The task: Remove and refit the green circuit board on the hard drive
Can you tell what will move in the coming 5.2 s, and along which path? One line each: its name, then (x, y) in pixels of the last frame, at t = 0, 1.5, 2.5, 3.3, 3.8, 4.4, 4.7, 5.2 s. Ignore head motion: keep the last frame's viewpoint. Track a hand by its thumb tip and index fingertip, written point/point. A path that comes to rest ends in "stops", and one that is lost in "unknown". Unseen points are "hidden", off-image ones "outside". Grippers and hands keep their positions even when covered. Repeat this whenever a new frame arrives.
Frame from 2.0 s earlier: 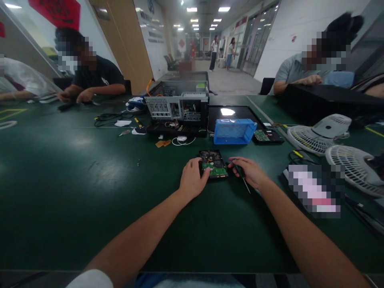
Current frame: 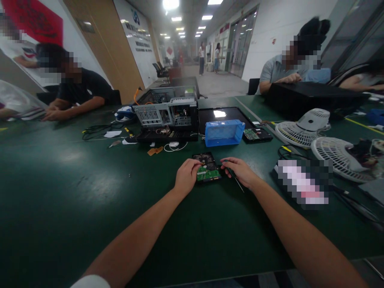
screwdriver with green and black handle: (234, 176) (235, 176) (233, 161) (200, 155) (186, 149) (189, 151) stops
left hand: (198, 164)/(201, 163) (194, 164)/(197, 161) (206, 170)/(194, 153) (203, 158)/(204, 154) (190, 149)/(185, 136) (194, 153)/(189, 140) stops
right hand: (223, 163)/(221, 160) (223, 162)/(222, 159) (233, 155)/(236, 148) (212, 161)/(209, 158) (209, 170)/(212, 157) stops

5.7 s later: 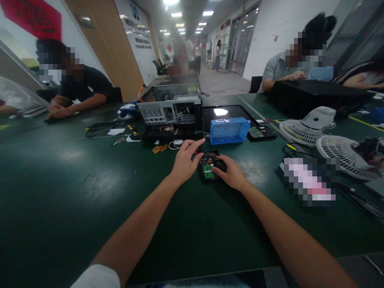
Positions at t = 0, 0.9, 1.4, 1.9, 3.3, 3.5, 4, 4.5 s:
left hand: (201, 153)/(205, 139) (203, 151)/(202, 144) (200, 150)/(204, 145) (207, 154)/(202, 149) (201, 151)/(207, 145) (206, 153)/(209, 146) (211, 157)/(206, 147) (205, 152)/(208, 146)

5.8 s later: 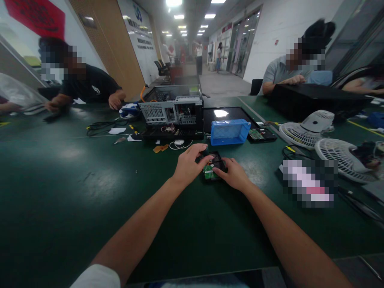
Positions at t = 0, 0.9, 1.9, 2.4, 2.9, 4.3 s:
left hand: (211, 157)/(208, 148) (204, 150)/(204, 144) (208, 154)/(204, 147) (202, 150)/(205, 144) (204, 152)/(209, 145) (201, 152)/(199, 141)

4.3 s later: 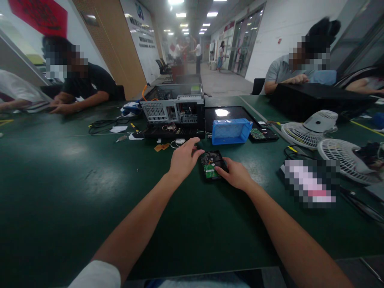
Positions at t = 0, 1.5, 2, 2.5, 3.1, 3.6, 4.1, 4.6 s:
left hand: (202, 151)/(201, 139) (205, 150)/(207, 143) (206, 151)/(208, 144) (207, 152)/(207, 145) (205, 151)/(209, 144) (205, 151)/(209, 144) (206, 151)/(209, 143) (206, 150)/(205, 146)
right hand: (217, 167)/(221, 158) (217, 167)/(221, 158) (217, 167)/(221, 158) (217, 167)/(221, 158) (233, 157)/(246, 146) (256, 153)/(282, 144) (231, 159)/(237, 155) (219, 169)/(222, 159)

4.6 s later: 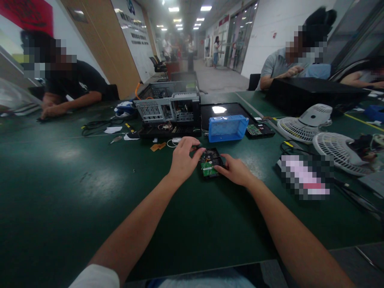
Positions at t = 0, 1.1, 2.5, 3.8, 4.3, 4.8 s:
screwdriver with green and black handle: (195, 151) (196, 152) (196, 151) (152, 133) (126, 169) (128, 167)
left hand: (202, 149)/(201, 144) (205, 150)/(201, 143) (202, 147)/(204, 141) (158, 130)/(158, 122) (130, 170)/(131, 168) (134, 170)/(134, 169)

